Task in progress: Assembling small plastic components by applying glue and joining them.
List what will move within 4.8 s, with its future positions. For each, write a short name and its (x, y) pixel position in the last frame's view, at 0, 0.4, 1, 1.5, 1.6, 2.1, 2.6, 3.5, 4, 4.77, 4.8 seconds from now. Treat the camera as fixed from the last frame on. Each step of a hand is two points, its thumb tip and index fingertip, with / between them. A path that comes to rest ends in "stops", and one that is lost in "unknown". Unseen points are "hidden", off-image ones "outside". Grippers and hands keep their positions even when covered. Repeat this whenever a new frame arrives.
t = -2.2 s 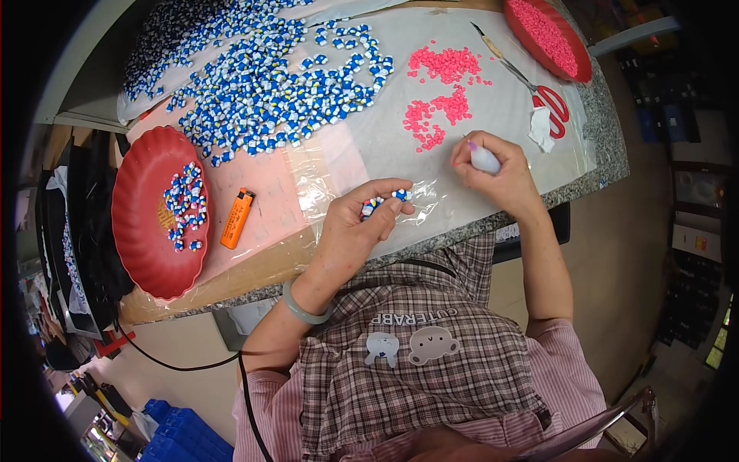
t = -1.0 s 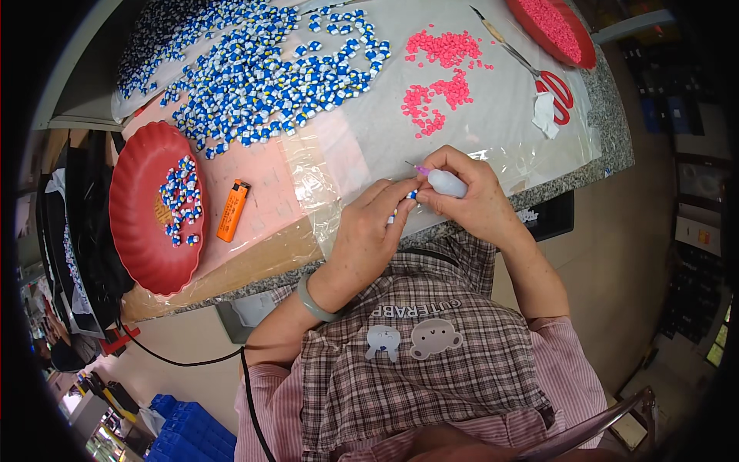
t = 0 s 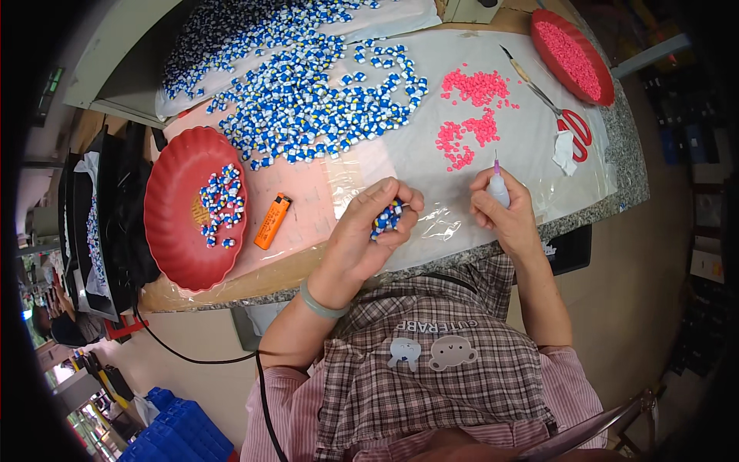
small glue bottle with purple nozzle: (498, 189) (496, 187) (494, 190) (493, 196) (501, 195) (502, 209) (499, 210) (514, 184) (467, 173) stops
handful of blue-and-white plastic pieces: (387, 218) (368, 196) (342, 166) (384, 208) (390, 212) (399, 219) stops
blue-and-white plastic piece: hidden hidden (377, 148) (419, 197) (424, 200) (432, 207) (432, 208) (427, 209) (427, 216) stops
left hand: (389, 181)/(408, 193) (372, 146)/(367, 129) (372, 158)/(384, 142) (410, 203)/(425, 185) (418, 210)/(427, 189) (423, 214)/(430, 199) (423, 215)/(431, 200) (421, 216)/(429, 201) (419, 220)/(428, 207) stops
right hand: (474, 193)/(475, 185) (471, 193)/(472, 189) (470, 195)/(470, 184) (485, 197)/(483, 180) (488, 198)/(490, 179) (491, 209)/(507, 173) (483, 214)/(503, 177) (501, 193)/(511, 166) (468, 177)/(459, 158) (467, 181)/(461, 166) (467, 181)/(462, 166)

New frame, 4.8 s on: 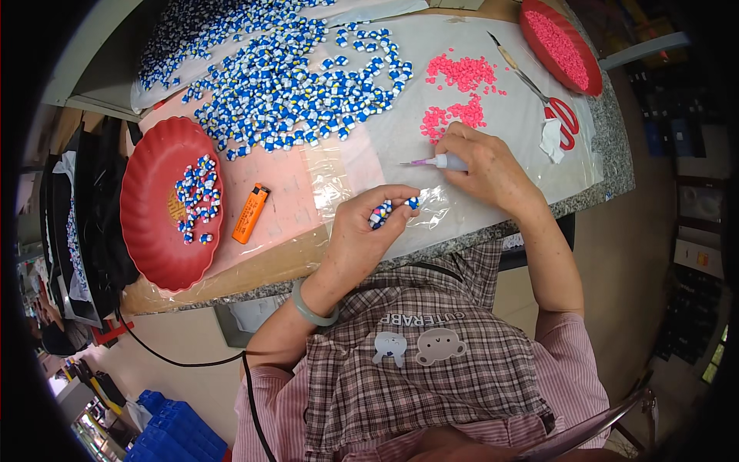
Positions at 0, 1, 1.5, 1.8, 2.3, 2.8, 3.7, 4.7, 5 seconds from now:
small glue bottle with purple nozzle: (450, 162) (452, 201) (447, 193) (449, 189) (470, 179) (470, 179) (493, 182) (487, 200) (487, 200)
handful of blue-and-white plastic pieces: (381, 214) (389, 221) (398, 227) (389, 220) (358, 202) (326, 152) (382, 206) stops
blue-and-white plastic piece: hidden hidden hidden hidden hidden (346, 130) (418, 196) stops
left hand: (405, 209)/(414, 197) (412, 212)/(416, 199) (416, 214)/(423, 200) (412, 209)/(417, 195) (359, 161)/(373, 171) (347, 139)/(343, 129) (412, 204)/(418, 185) stops
right hand: (452, 168)/(448, 153) (432, 211)/(438, 196) (428, 211)/(434, 187) (425, 206)/(437, 182) (444, 189)/(450, 177) (444, 187)/(450, 178) (483, 182)/(493, 146) (469, 205)/(492, 160) (468, 205)/(490, 160)

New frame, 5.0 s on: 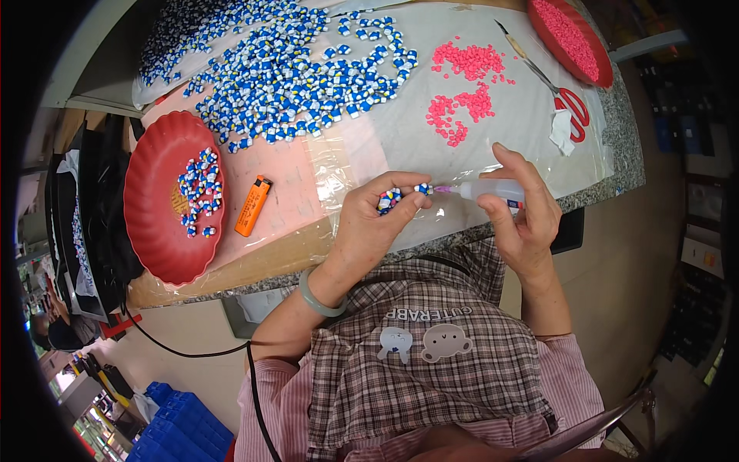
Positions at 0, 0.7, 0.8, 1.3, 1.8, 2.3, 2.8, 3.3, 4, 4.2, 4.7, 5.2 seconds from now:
small glue bottle with purple nozzle: (494, 192) (513, 159) (502, 156) (471, 150) (483, 150) (481, 155) (472, 187) (462, 191) (464, 180) (464, 175) (489, 162) (489, 166)
handful of blue-and-white plastic pieces: (389, 200) (386, 200) (386, 200) (388, 200) (388, 200) (390, 200) (392, 204) (400, 214) (396, 208) (395, 197) (206, 177) hidden
left hand: (420, 196)/(425, 178) (415, 196)/(421, 177) (415, 197)/(421, 178) (416, 196)/(423, 178) (417, 196)/(424, 178) (417, 197)/(424, 179) (421, 199)/(428, 182) (426, 204)/(435, 189) (423, 201)/(429, 187) (421, 192)/(432, 180) (186, 151)/(208, 152) (290, 139)/(287, 126)
right hand: (474, 197)/(497, 151) (497, 162)/(504, 136) (482, 161)/(489, 138) (465, 152)/(465, 137) (475, 152)/(473, 139) (479, 159)/(478, 146) (446, 199)/(454, 185) (439, 207)/(445, 186) (433, 197)/(445, 173) (436, 191)/(447, 168) (463, 166)/(467, 163) (464, 169)/(468, 169)

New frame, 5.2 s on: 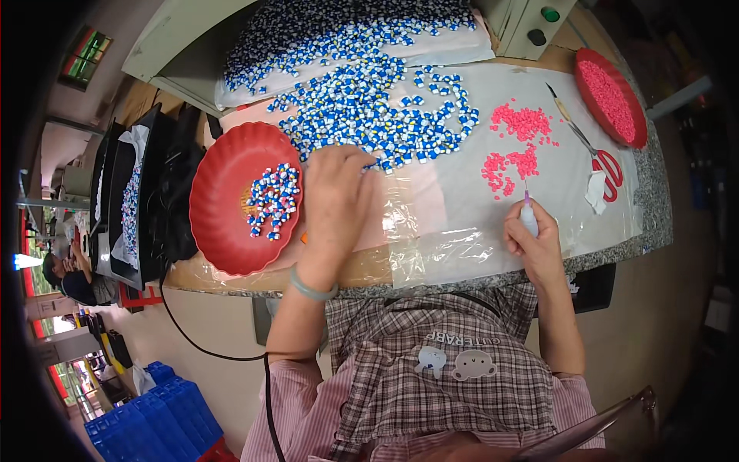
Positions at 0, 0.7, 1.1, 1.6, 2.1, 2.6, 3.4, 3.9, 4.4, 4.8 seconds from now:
small glue bottle with purple nozzle: (529, 218) (527, 223) (528, 223) (538, 228) (533, 243) (529, 244) (545, 225) (513, 204) (523, 211) (521, 215)
left hand: (367, 171)/(367, 160) (396, 190)/(400, 182) (432, 220)/(438, 206) (466, 244)/(467, 226) stops
right hand: (508, 219)/(511, 220) (505, 224)/(511, 222) (520, 225)/(521, 209) (524, 230)/(538, 201) (520, 243)/(539, 209) (515, 245)/(537, 210) (535, 228)/(547, 204) (509, 205)/(509, 190) (517, 211)/(520, 199) (520, 218)/(514, 201)

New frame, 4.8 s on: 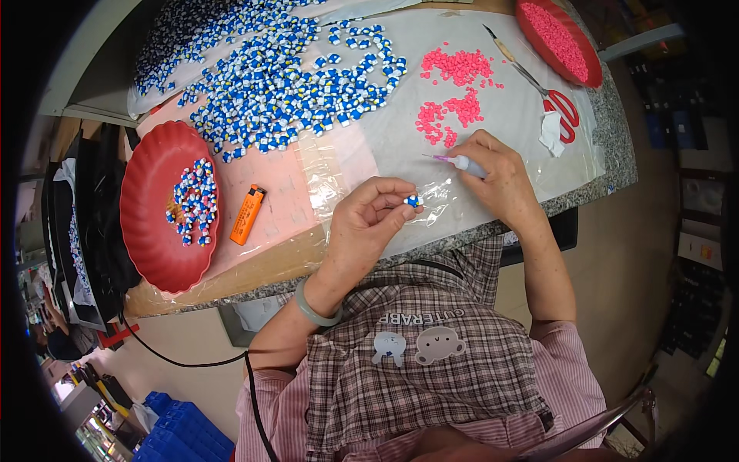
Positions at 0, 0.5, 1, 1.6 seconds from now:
small glue bottle with purple nozzle: (469, 166) (475, 188) (454, 203) (455, 195)
left hand: (411, 210)/(411, 190) (411, 210)/(414, 191) (416, 215)/(421, 200) (414, 218)/(420, 204)
right hand: (467, 170)/(458, 153) (449, 197)/(452, 188) (432, 210)/(440, 193) (429, 213)/(435, 185)

